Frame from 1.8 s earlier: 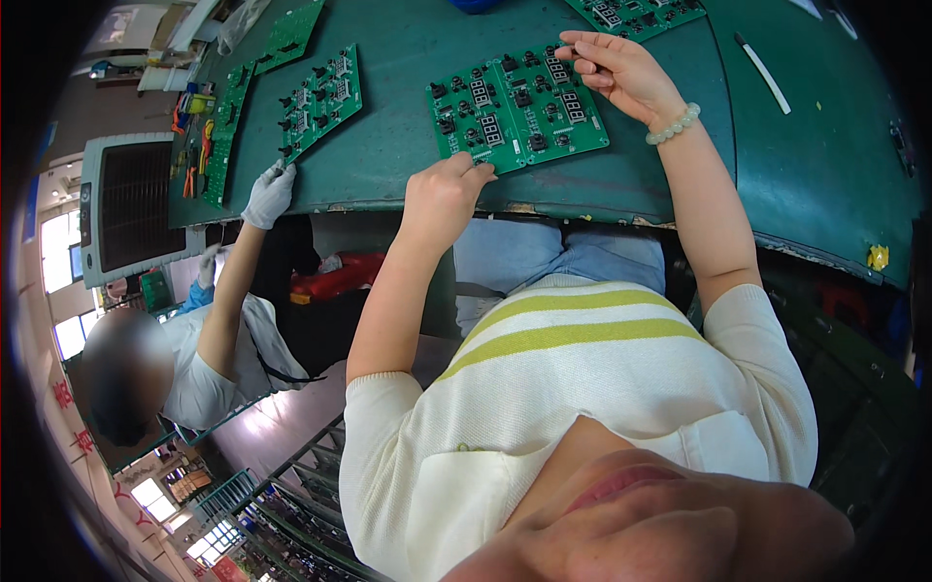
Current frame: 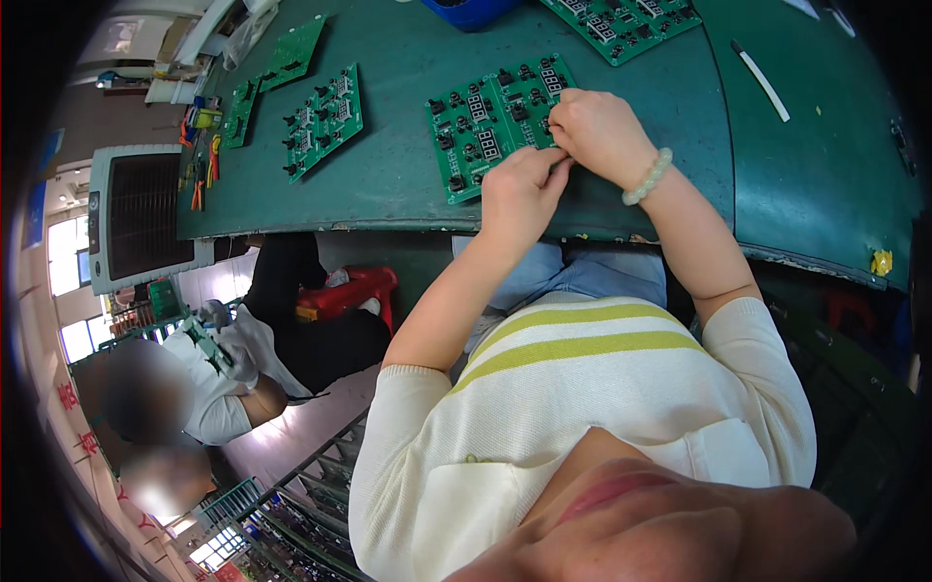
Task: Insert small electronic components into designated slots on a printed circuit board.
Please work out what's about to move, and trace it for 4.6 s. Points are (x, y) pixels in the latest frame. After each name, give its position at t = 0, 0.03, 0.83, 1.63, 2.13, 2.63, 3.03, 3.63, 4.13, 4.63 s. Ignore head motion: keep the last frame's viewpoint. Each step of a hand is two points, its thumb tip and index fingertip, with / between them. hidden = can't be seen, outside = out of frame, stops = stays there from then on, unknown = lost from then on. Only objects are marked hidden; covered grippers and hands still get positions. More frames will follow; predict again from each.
green circuit board with digit displays: (504, 128) (504, 125) (513, 122) (513, 124) (511, 120) (516, 122) (518, 124) (540, 90) (543, 77) (554, 30)
green circuit board with digit displays: (619, 16) (619, 16) (619, 16) (619, 16) (619, 16) (619, 16) outside outside outside outside
left hand: (564, 168)/(561, 162) (568, 168)/(565, 160) (573, 157)/(567, 152) (568, 161)/(564, 156) (569, 167)/(568, 160) (451, 162)/(439, 158) (468, 179)/(453, 184) (488, 139)/(468, 169) (488, 125)/(472, 157) (523, 79)/(505, 114)
right hand: (560, 131)/(570, 129) (560, 129)/(570, 128) (560, 87)/(574, 93) (576, 89)/(593, 101) (578, 87)/(596, 102) (620, 59)/(641, 35) (637, 52)/(654, 46) (632, 47)/(655, 52) (646, 13)/(651, 26) (652, 14)/(669, 36)

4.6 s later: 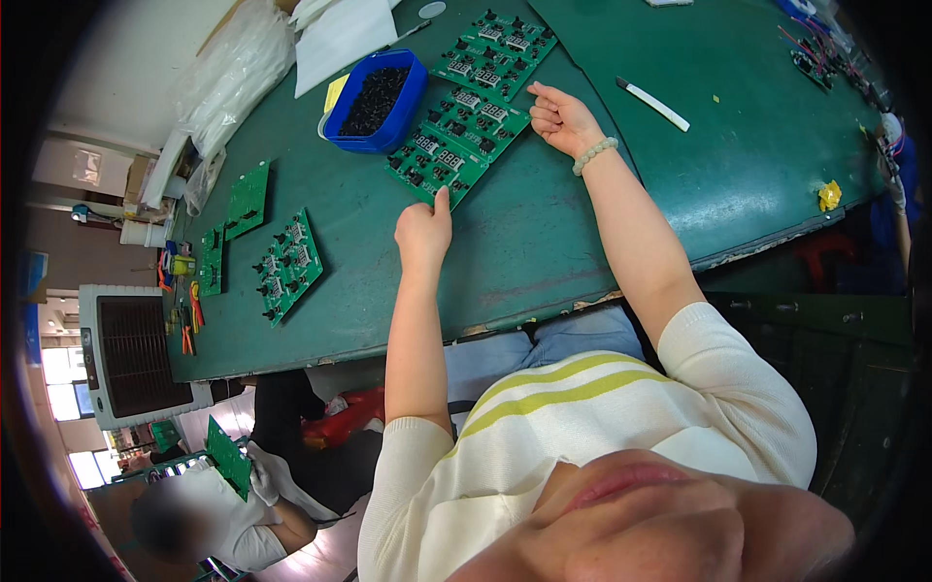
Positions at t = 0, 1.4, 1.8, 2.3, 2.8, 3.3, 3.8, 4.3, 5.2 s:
green circuit board with digit displays: (456, 141) (438, 135) stops
green circuit board with digit displays: (288, 265) (352, 267) (465, 252) (501, 243) stops
handful of small black components: hidden hidden hidden (389, 222) (446, 141) (456, 154) (397, 176) hidden hidden
handful of small black components: hidden hidden hidden hidden (484, 164) (490, 152) (523, 132) hidden hidden
left hand: (445, 191)/(440, 227) (410, 271)/(381, 281) (539, 288)/(517, 263) (385, 203)/(386, 191) (411, 118)/(433, 118) (418, 130)/(440, 129) (367, 149)/(383, 143) (411, 196)/(411, 201) (449, 220)/(444, 214)
right hand: (539, 86)/(559, 101) (510, 126)/(493, 122) (510, 126)/(502, 132) (529, 142)/(522, 140) (491, 131)/(476, 140) (495, 133)/(476, 132) (506, 107)/(493, 114) (543, 164)/(542, 161) (549, 172)/(547, 166)

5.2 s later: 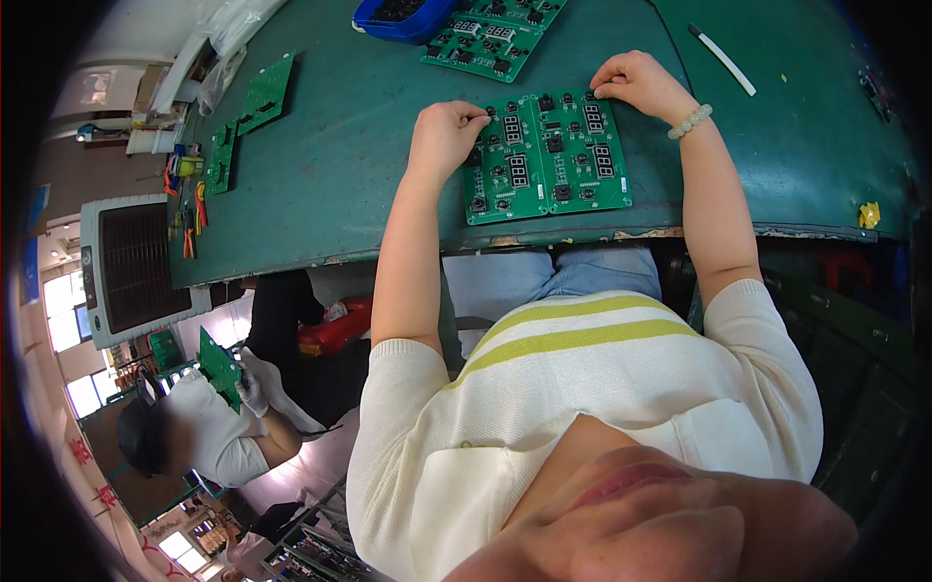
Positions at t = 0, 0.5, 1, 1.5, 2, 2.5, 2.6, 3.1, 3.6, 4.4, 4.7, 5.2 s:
handful of small black components: hidden hidden (444, 125) (446, 124) hidden hidden hidden hidden (425, 148) hidden hidden hidden
handful of small black components: hidden hidden (624, 70) hidden hidden hidden hidden hidden (596, 66) hidden hidden hidden
left hand: (488, 124)/(483, 117) (462, 105)/(467, 103) (447, 87)/(461, 89) (456, 95)/(461, 96) (497, 118)/(487, 117) (494, 124)/(493, 117) (494, 121)/(494, 110) (434, 85)/(456, 75) (418, 115)/(439, 113) (472, 129)/(472, 126) (499, 144)/(489, 140) (497, 146)/(492, 138)
right hand: (603, 95)/(602, 88) (603, 59)/(596, 57) (605, 48)/(591, 55) (588, 68)/(582, 60) (571, 107)/(584, 99) (576, 112)/(584, 107) (580, 114)/(587, 111) (592, 59)/(581, 59) (589, 50)/(571, 53) (582, 86)/(581, 87) (576, 108)/(581, 103) (581, 107)/(575, 103)

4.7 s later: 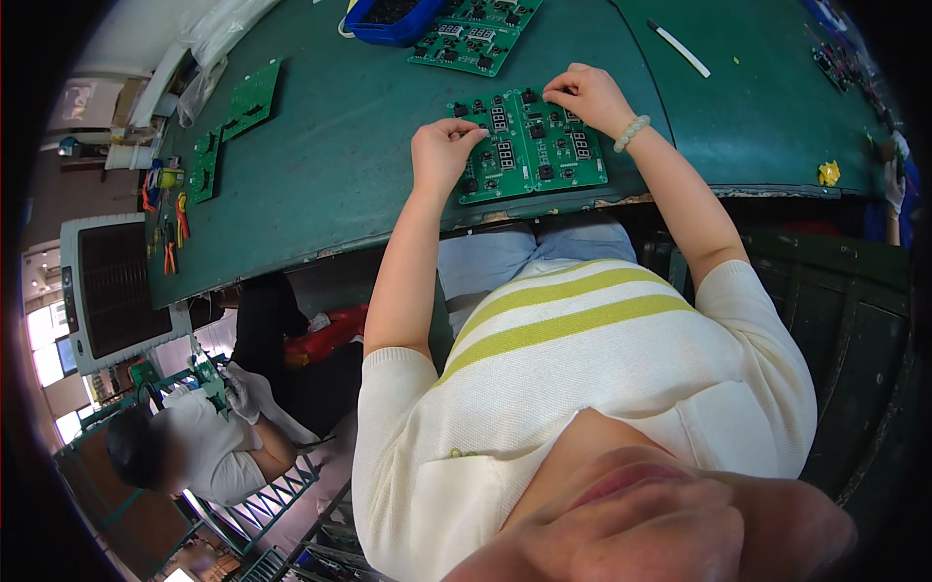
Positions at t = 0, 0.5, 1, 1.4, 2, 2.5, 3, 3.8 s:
handful of small black components: hidden hidden (574, 65) hidden hidden hidden hidden (545, 80)
left hand: (484, 134)/(474, 131) (482, 136)/(476, 129) (424, 121)/(442, 110) (444, 114)/(454, 115) (493, 134)/(488, 132) (490, 143)/(488, 137) (491, 142)/(491, 137) (424, 116)/(444, 118)
right hand: (552, 99)/(555, 95) (555, 98)/(550, 95) (560, 50)/(544, 51) (539, 80)/(538, 85) (512, 111)/(513, 108) (511, 116)/(514, 109) (516, 119)/(517, 117) (537, 73)/(518, 69)

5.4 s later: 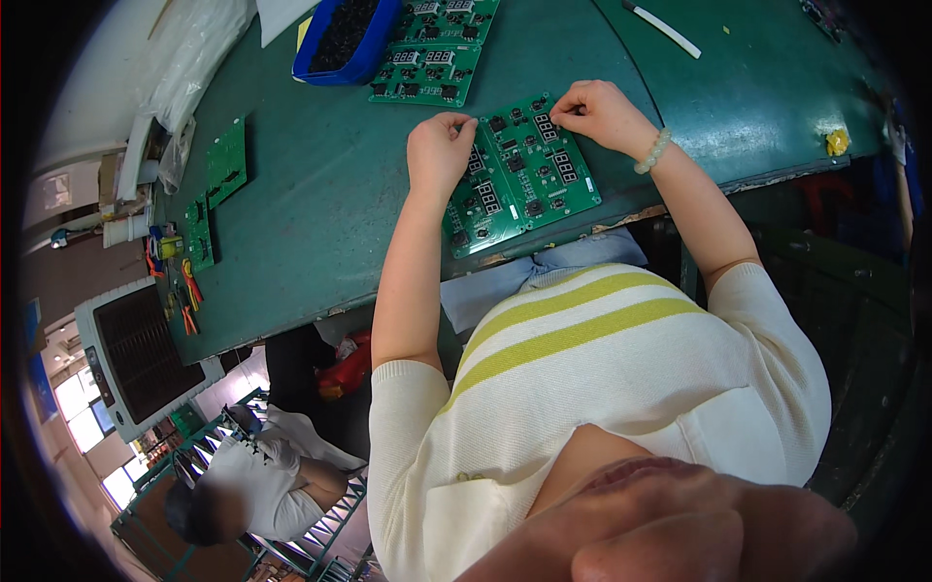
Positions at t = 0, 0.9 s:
left hand: (475, 124)/(467, 123) (458, 136)/(449, 136)
right hand: (560, 120)/(559, 114) (556, 107)/(541, 103)

